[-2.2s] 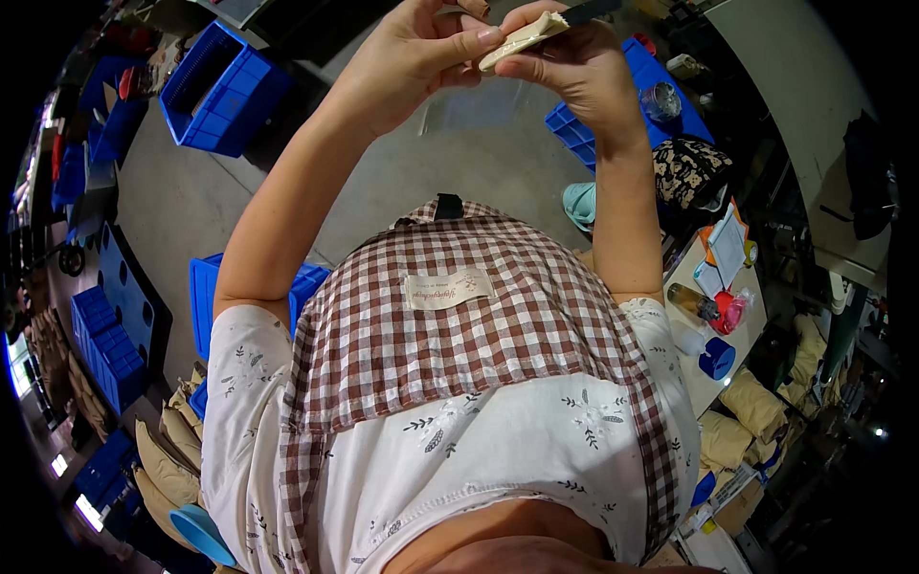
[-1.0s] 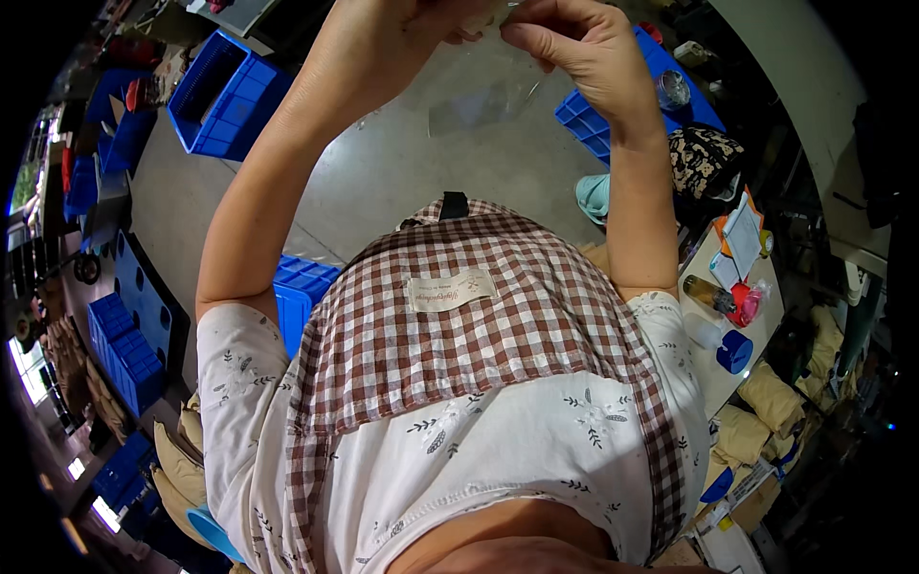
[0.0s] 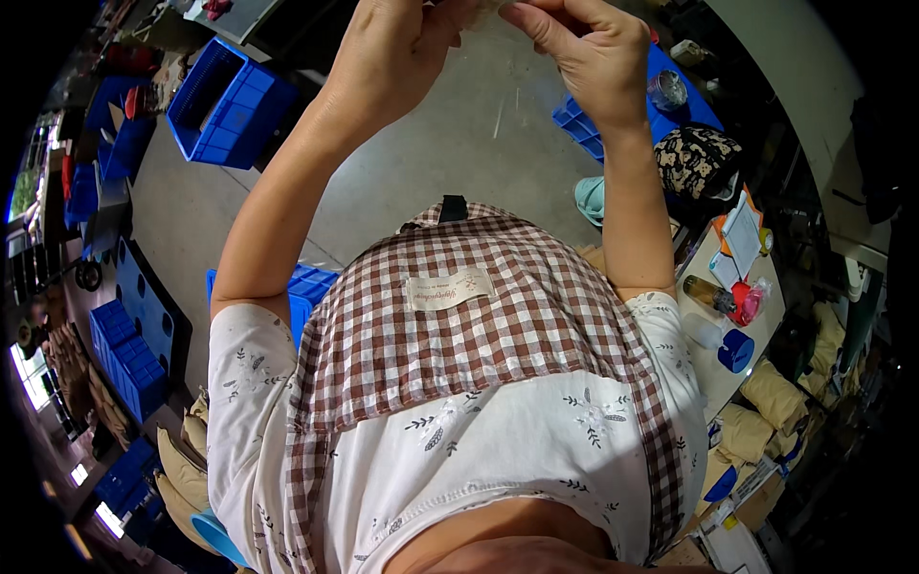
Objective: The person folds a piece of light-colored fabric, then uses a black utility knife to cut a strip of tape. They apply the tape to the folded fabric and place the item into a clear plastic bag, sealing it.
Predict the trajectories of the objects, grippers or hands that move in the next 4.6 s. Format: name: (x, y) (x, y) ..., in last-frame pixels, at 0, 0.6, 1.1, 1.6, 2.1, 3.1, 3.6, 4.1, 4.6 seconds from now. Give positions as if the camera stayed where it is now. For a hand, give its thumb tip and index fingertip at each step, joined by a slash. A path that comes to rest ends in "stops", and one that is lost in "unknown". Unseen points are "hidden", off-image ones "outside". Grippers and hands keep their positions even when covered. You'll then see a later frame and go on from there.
folded cream fabric piece: (477, 10) (504, 29) (515, 20) (505, 21) (503, 21) (517, 19) (527, 16) (535, 21) (537, 17)
black utility knife: hidden hidden hidden hidden hidden hidden (605, 11) (625, 14) (609, 11)
clear plastic film: (500, 86) (514, 91) (522, 81) (509, 74) (487, 94) (482, 111) (467, 98) (494, 67) hidden
left hand: outside (481, 9)/(482, 5) (489, 9)/outside (500, 25)/outside (495, 28)/outside (487, 50)/outside (478, 26)/outside (487, 32)/outside (485, 19)/outside
right hand: (502, 12)/(515, 20) (509, 26)/outside (528, 3)/(540, 5) (513, 8)/(531, 11) (516, 9)/(524, 3) (543, 4)/(548, 8) (513, 29)/(517, 3) (522, 34)/(533, 18) (507, 35)/(521, 15)

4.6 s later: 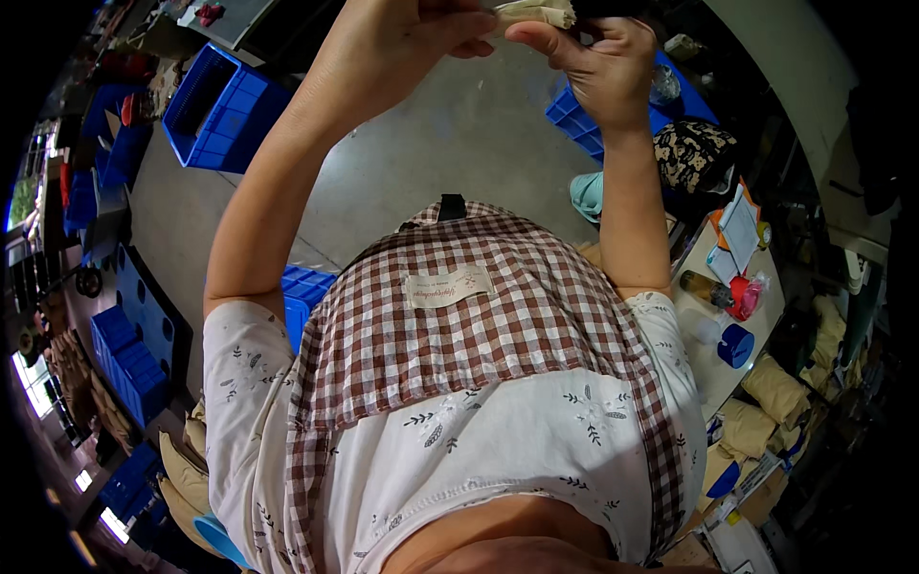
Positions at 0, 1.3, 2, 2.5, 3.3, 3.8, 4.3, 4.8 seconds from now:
folded cream fabric piece: (534, 14) (522, 1) (552, 30) (559, 1) outside outside outside outside
clear plastic film: hidden (553, 26) hidden hidden (591, 88) (598, 68) (601, 56) (532, 53)
left hand: (482, 17)/outside outside (514, 24)/(505, 22) (549, 10)/outside outside outside outside outside
right hand: (504, 33)/(518, 13) (551, 19)/(564, 7) (562, 19)/outside (574, 7)/outside (588, 17)/(563, 19) (622, 21)/(619, 13) outside outside

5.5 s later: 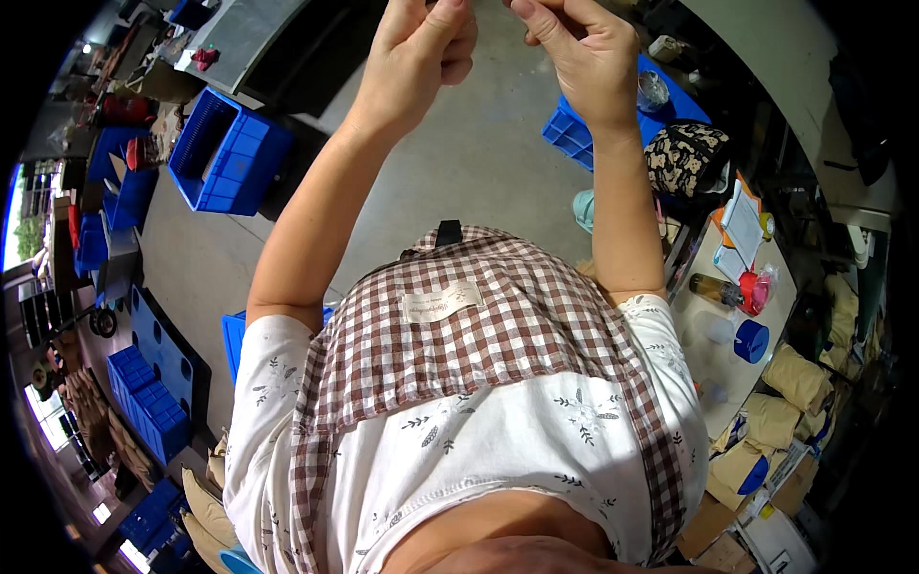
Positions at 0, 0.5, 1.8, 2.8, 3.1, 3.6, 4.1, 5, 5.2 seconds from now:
folded cream fabric piece: (468, 13) (487, 7) (498, 14) (507, 9) (506, 9) (516, 10) (523, 10) (526, 17) (538, 19)
black utility knife: hidden hidden hidden (531, 6) (533, 7) (536, 9) (539, 11) (538, 11) (554, 10)
clear plastic film: (516, 92) (551, 95) hidden hidden (549, 78) (577, 90) (581, 89) (579, 77) (577, 69)
left hand: outside (472, 5)/outside (465, 5)/(486, 11) (466, 14)/(477, 20) (484, 12)/(490, 17) (489, 12)/(499, 15) (496, 12)/(501, 14) (502, 14)/(510, 18) (511, 14)/(521, 21)
right hand: (518, 5)/(520, 12) (510, 38)/(500, 14) (514, 15)/(532, 9) (529, 28)/(526, 21) (524, 36)/(517, 24) (534, 41)/(528, 10) (537, 40)/(527, 14) (540, 28)/(535, 16) (553, 19)/(549, 7)

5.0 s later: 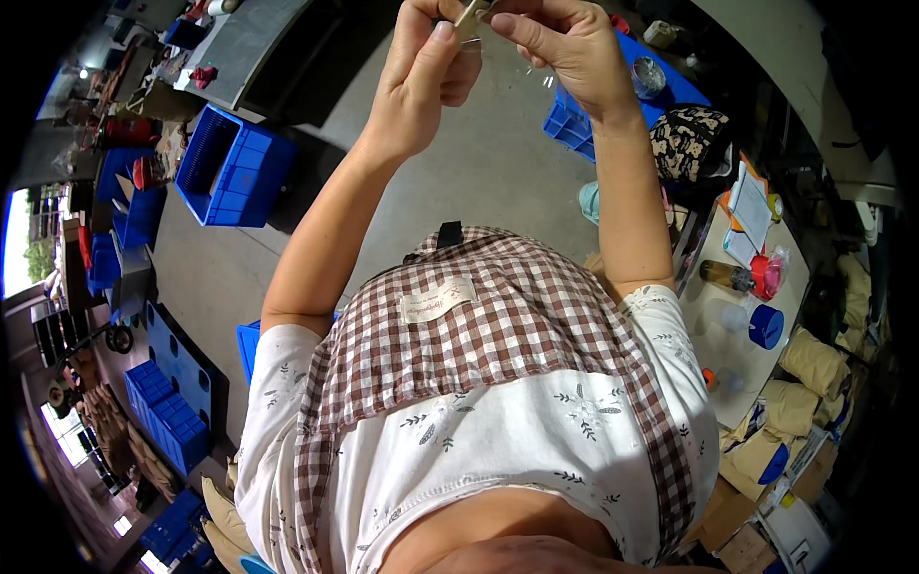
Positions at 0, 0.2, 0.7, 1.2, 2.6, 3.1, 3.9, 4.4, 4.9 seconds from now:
folded cream fabric piece: (468, 20) (478, 21) (474, 34) (480, 59) (483, 42) (479, 40) (474, 53) (484, 28) (484, 18)
black utility knife: (485, 11) (497, 9) (509, 12) (521, 15) (513, 6) (508, 13) (504, 20) (505, 14) hidden
clear plastic film: (533, 72) (526, 65) (531, 66) hidden (519, 67) (510, 72) (498, 80) (531, 105) (497, 31)
left hand: (442, 22)/(454, 23) (448, 21)/(464, 25) (454, 21)/(461, 18) (466, 34)/(464, 31) (463, 22)/(482, 15) (472, 37)/(440, 10) (462, 36)/(455, 13) (485, 42)/(457, 4) (474, 28)/(432, 8)
right hand: (489, 28)/(484, 17) (497, 18)/(491, 6) (498, 16)/(500, 23) (489, 51)/(484, 29) (501, 23)/(498, 8) (487, 32)/(487, 25) (496, 47)/(490, 27) (495, 31)/(492, 22) (506, 40)/(523, 35)

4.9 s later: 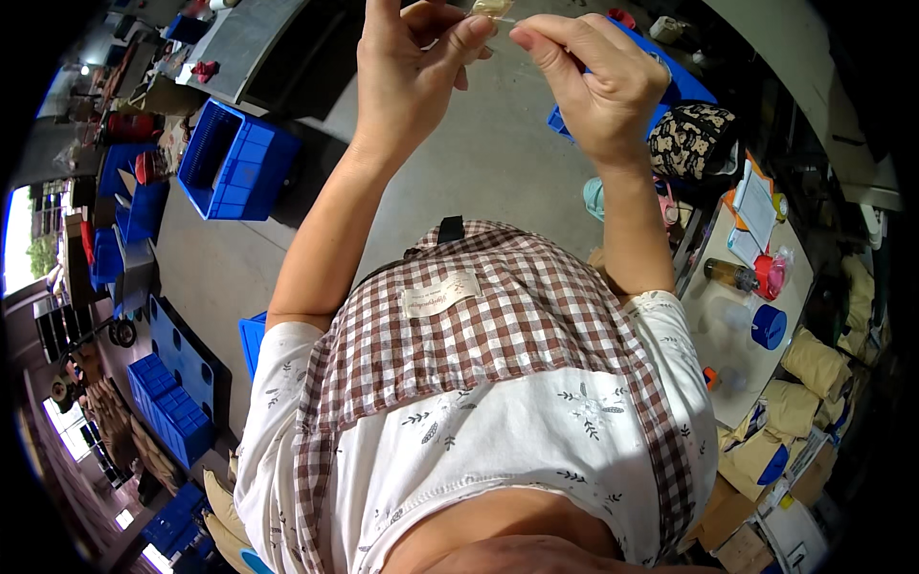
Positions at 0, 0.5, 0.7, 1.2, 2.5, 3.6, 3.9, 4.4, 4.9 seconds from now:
folded cream fabric piece: (491, 9) (484, 17) (482, 25) (489, 34) (502, 61) (499, 33) (480, 24) (487, 17) (506, 23)
black utility knife: hidden hidden hidden (521, 8) (540, 9) (535, 7) hidden hidden hidden
clear plastic film: (505, 22) (500, 21) (507, 22) hidden (562, 85) (557, 94) (553, 90) (548, 84) hidden
left hand: (481, 18)/outside (475, 31)/(448, 1) (467, 39)/(434, 8) (463, 49)/(439, 20) (490, 51)/(507, 43) (484, 54)/(468, 10) (452, 41)/(433, 7) (470, 31)/(435, 2) (485, 39)/(457, 10)
right hand: (515, 30)/(533, 26) (505, 32)/(514, 26) (517, 36)/(530, 33) (516, 23)/(525, 19) (511, 30)/(503, 12) (514, 31)/(524, 19) (514, 45)/(519, 40) (518, 27)/(533, 23) (540, 18)/(543, 10)

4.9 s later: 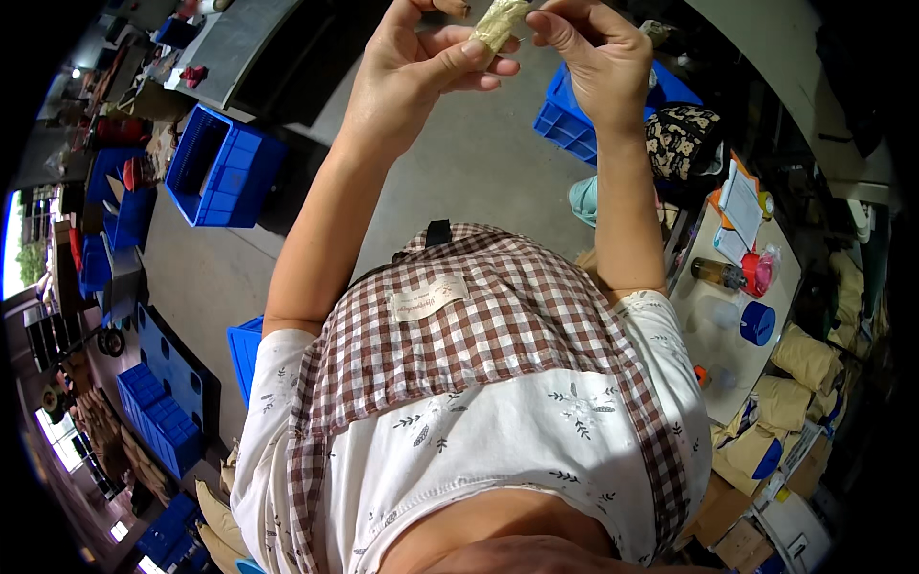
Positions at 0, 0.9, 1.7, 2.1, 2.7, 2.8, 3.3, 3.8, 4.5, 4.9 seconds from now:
folded cream fabric piece: (497, 26) (490, 59) (478, 27) (460, 33) (476, 42) (474, 40) (472, 29) (468, 30) (478, 29) (466, 26)
black utility knife: hidden (523, 9) hidden hidden (500, 14) (501, 14) (487, 20) hidden hidden hidden
left hand: (476, 41)/(449, 12) (472, 46)/(497, 32) (470, 33)/(443, 9) (443, 39)/(408, 21) (456, 34)/(440, 22) (456, 32)/(446, 19) (458, 32)/(463, 28) (467, 31)/(470, 31) (469, 30)/(467, 32) (446, 14)/(456, 13)
right hand: (531, 21)/(534, 13) (512, 34)/(508, 31) (488, 33)/(494, 32) (483, 36)/(481, 38) (504, 36)/(505, 15) (491, 45)/(492, 20) (481, 50)/(488, 36) (490, 32)/(503, 39) (489, 30)/(494, 30) (480, 38)/(491, 23)

